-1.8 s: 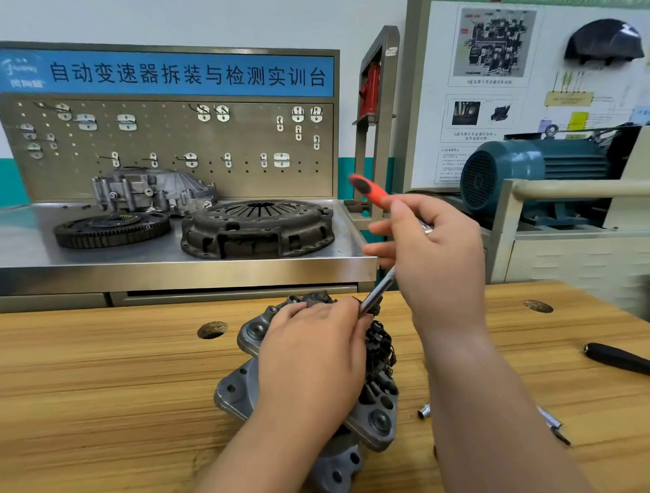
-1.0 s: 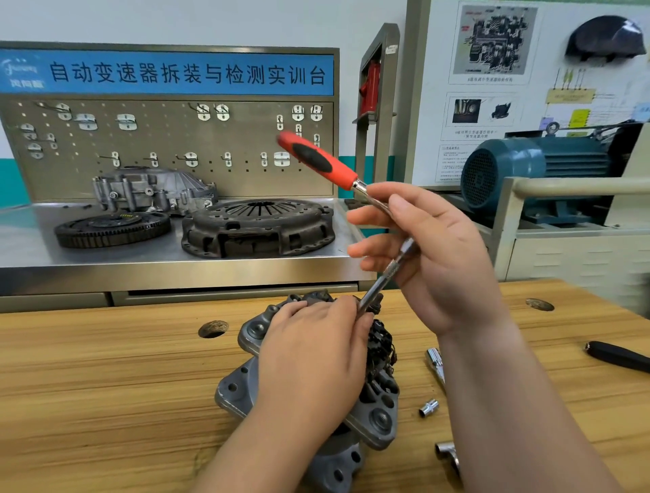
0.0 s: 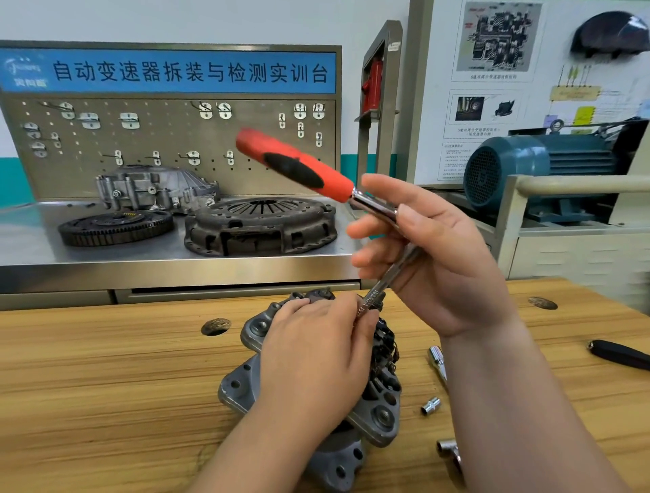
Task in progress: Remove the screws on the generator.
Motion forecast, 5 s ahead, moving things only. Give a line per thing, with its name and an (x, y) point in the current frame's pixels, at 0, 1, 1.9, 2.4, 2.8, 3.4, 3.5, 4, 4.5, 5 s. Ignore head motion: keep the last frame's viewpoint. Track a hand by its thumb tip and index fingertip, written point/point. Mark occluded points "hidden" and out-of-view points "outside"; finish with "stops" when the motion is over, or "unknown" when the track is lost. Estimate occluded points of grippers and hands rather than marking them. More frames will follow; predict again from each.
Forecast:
red-handled ratchet wrench with extension: (355, 195) (359, 187) (348, 186) (350, 187) (379, 195) (371, 191) (357, 184) (169, 208) (128, 187) (136, 190)
left hand: (373, 306)/(356, 338) (373, 308)/(356, 338) (371, 309)/(356, 339) (370, 308)/(357, 338) (368, 314)/(356, 336) (374, 310)/(360, 333) (375, 306)/(362, 331) (302, 259)/(316, 293) (272, 250)/(286, 284) (280, 253)/(292, 285)
right hand: (392, 198)/(363, 176) (391, 199)/(366, 186) (384, 199)/(366, 207) (388, 202)/(371, 206) (394, 200)/(373, 211) (390, 197)/(366, 206) (389, 198)/(368, 200) (398, 168)/(366, 187) (320, 326)/(338, 334) (338, 322)/(347, 333)

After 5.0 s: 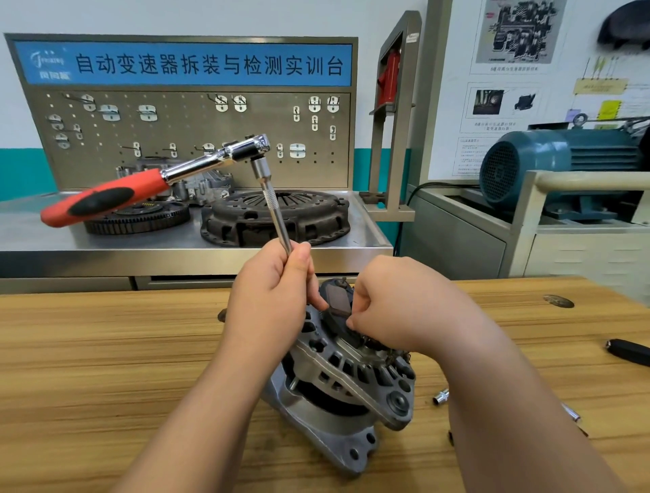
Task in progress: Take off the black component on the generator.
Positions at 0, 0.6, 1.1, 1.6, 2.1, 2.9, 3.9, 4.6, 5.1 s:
red-handled ratchet wrench with extension: (168, 177) (175, 177) (178, 178) (178, 180) (194, 177) (207, 181) (178, 187) (518, 340) (579, 360)
small dark screw: (352, 325) (352, 326) (359, 318) (367, 307) (445, 395) (424, 462) stops
left hand: (301, 241)/(312, 272) (306, 243)/(315, 276) (308, 243)/(321, 279) (309, 242)/(324, 273) (314, 246)/(325, 285) (316, 263)/(326, 301) (329, 257)/(344, 301) (406, 321)/(383, 334) (353, 315)/(360, 317)
right hand: (354, 311)/(363, 321) (352, 303)/(355, 320) (352, 314)/(359, 323) (371, 295)/(377, 309) (440, 385)/(446, 390) (419, 328)/(402, 319) (400, 364)/(388, 387) (438, 218)/(404, 201) (518, 244)/(464, 272)

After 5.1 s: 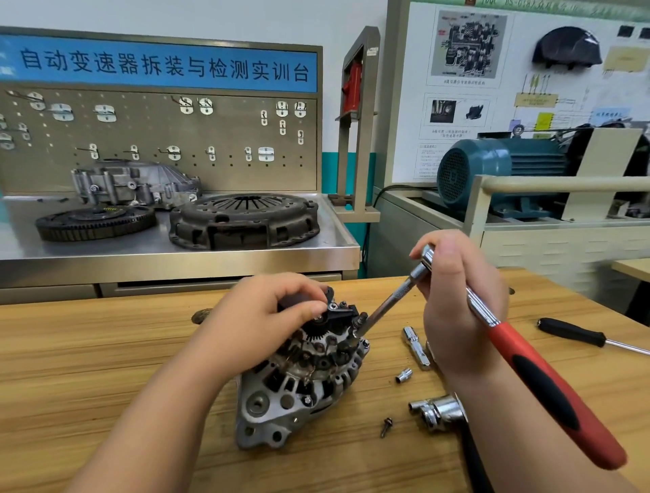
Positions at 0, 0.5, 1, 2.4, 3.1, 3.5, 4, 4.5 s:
red-handled ratchet wrench with extension: (494, 325) (493, 337) (492, 324) (481, 265) (469, 242) (384, 206) (402, 211) (377, 211)
left hand: (322, 305)/(328, 306) (312, 293)/(315, 300) (317, 298)/(322, 304) (384, 323)/(362, 331) (386, 320)/(365, 333) (383, 316)/(369, 325) (387, 319)/(368, 333) (389, 319)/(362, 335)
right hand: (449, 238)/(412, 263) (454, 241)/(420, 256) (437, 239)/(406, 261) (419, 217)/(391, 244) (428, 208)/(411, 228) (359, 205)/(345, 239) (399, 226)/(410, 236) (384, 230)/(362, 202)

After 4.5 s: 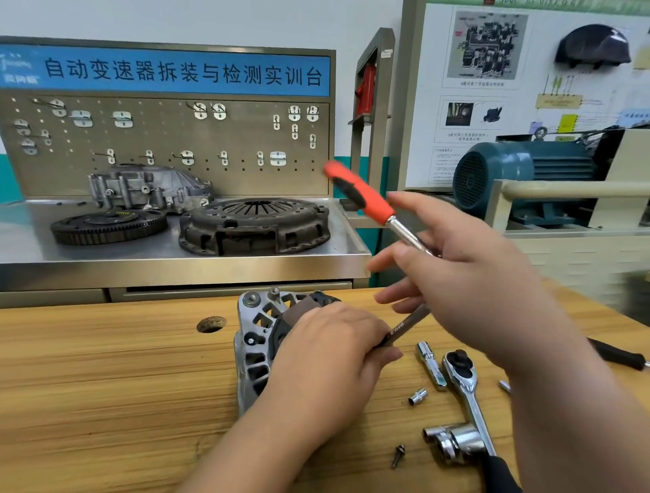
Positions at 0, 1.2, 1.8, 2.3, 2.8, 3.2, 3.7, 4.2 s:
red-handled ratchet wrench with extension: (391, 221) (401, 215) (388, 216) (377, 242) (416, 218) (374, 237) (365, 258) (346, 246)
left hand: (403, 339)/(373, 356) (392, 351)/(400, 340) (392, 348)/(390, 357) (389, 348)/(388, 356) (392, 348)/(389, 367) (391, 342)/(380, 357) (394, 347)/(392, 354) (391, 351)/(381, 374)
right hand: (398, 242)/(374, 210) (404, 245)/(384, 206) (389, 253)/(365, 208) (391, 287)/(342, 235) (407, 252)/(389, 205) (392, 269)/(348, 223) (389, 288)/(334, 244) (373, 278)/(327, 233)

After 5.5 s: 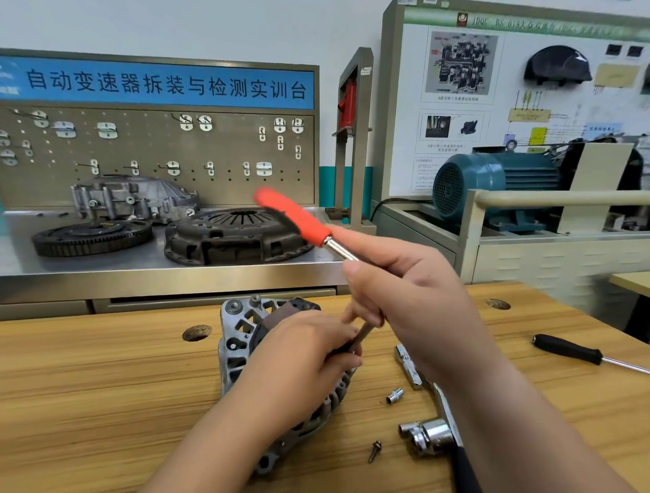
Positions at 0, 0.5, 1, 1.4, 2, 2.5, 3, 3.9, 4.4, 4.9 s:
red-handled ratchet wrench with extension: (328, 241) (366, 230) (367, 229) (321, 271) (331, 264) (318, 262) (330, 239) (323, 247) (341, 235) (333, 262)
left hand: (366, 354)/(355, 364) (365, 351)/(353, 356) (369, 348)/(356, 350) (364, 357)/(360, 367) (368, 357)/(350, 361) (361, 356)/(340, 360) (366, 355)/(355, 363) (363, 358)/(367, 360) (368, 349)/(365, 345) (365, 360)/(358, 366)
right hand: (348, 272)/(312, 231) (370, 256)/(341, 223) (366, 256)/(345, 218) (347, 283)/(307, 246) (351, 283)/(316, 246) (338, 293)/(302, 251) (335, 277)/(319, 226) (341, 290)/(309, 236) (350, 273)/(332, 224) (357, 302)/(317, 254)

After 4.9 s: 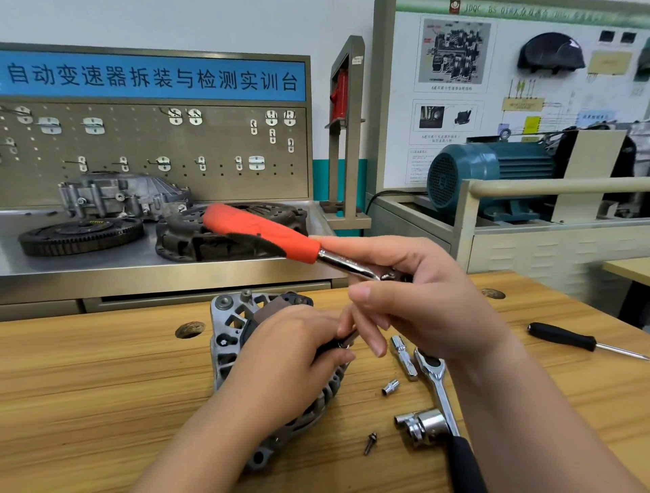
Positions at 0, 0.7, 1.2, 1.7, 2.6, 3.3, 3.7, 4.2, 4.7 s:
red-handled ratchet wrench with extension: (321, 253) (363, 221) (315, 245) (320, 244) (320, 278) (295, 264) (330, 231) (336, 234) (366, 214)
left hand: (357, 353)/(351, 359) (359, 346)/(353, 349) (355, 344)/(343, 347) (353, 348)/(346, 348) (356, 350)/(358, 346) (350, 350)/(343, 341) (356, 342)/(346, 347) (357, 344)/(346, 337) (359, 342)/(349, 341)
right hand: (346, 293)/(304, 245) (365, 259)/(339, 264) (342, 287)/(306, 239) (346, 293)/(302, 242) (342, 311)/(292, 263) (327, 295)/(282, 257) (347, 256)/(343, 280) (357, 271)/(318, 277) (353, 237)/(325, 182)

